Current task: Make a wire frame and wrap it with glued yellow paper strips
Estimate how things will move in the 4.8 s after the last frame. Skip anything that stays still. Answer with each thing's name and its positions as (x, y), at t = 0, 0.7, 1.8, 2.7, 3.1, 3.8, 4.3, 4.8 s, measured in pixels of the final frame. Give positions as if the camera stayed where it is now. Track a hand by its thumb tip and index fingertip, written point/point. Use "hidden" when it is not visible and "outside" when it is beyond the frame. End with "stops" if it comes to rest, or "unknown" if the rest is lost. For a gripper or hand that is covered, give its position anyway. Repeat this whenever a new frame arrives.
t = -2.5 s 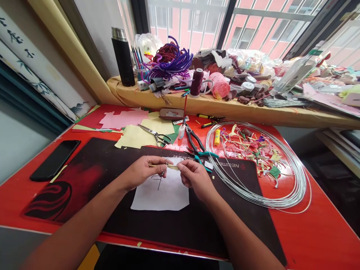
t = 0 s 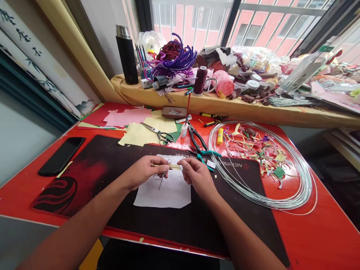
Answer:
left hand: (171, 167)/(169, 172) (171, 167)/(170, 171) (172, 168)/(169, 172) (172, 167)/(171, 168) (173, 169)/(173, 169) (173, 167)/(171, 171) (174, 171)/(175, 171) (176, 170)/(177, 162)
right hand: (181, 160)/(179, 166) (179, 163)/(177, 168) (178, 163)/(179, 170) (179, 163)/(179, 169) (177, 165)/(180, 171) (177, 164)/(178, 169) (176, 166)/(177, 172) (175, 168)/(174, 171)

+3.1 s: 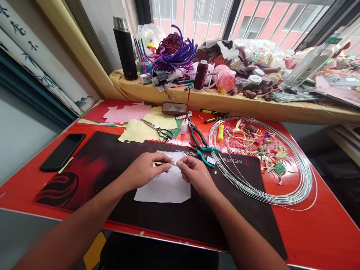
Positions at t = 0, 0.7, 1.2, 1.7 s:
left hand: (172, 165)/(173, 165) (172, 163)/(171, 167) (174, 167)/(175, 167) (175, 166)/(177, 158)

